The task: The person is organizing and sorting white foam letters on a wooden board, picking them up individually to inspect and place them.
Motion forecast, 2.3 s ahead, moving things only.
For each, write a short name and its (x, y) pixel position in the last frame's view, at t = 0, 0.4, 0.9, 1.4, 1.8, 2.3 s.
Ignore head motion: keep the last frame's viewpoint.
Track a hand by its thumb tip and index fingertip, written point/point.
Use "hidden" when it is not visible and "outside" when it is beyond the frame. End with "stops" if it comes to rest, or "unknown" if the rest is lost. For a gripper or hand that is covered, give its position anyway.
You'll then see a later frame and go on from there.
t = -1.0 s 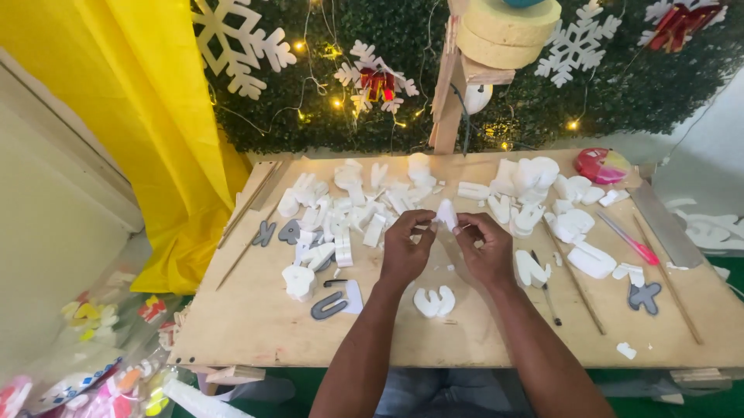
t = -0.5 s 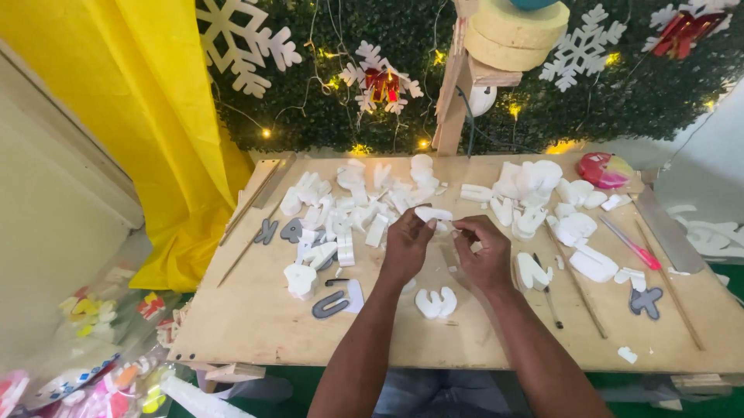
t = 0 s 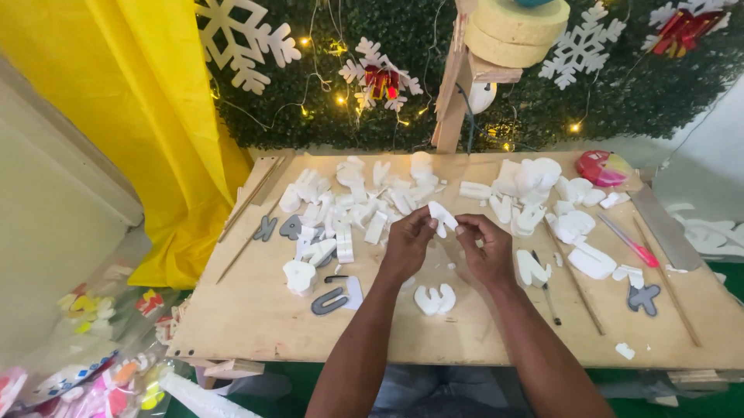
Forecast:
left hand: (436, 220)/(440, 203) (432, 218)/(430, 203) (432, 222)/(426, 207) (427, 222)/(425, 205) (427, 215)/(430, 202) (429, 227)/(439, 214)
right hand: (460, 227)/(456, 218) (458, 229)/(457, 218) (461, 229)/(457, 219) (475, 222)/(470, 215) (472, 227)/(467, 220) (447, 256)/(452, 211)

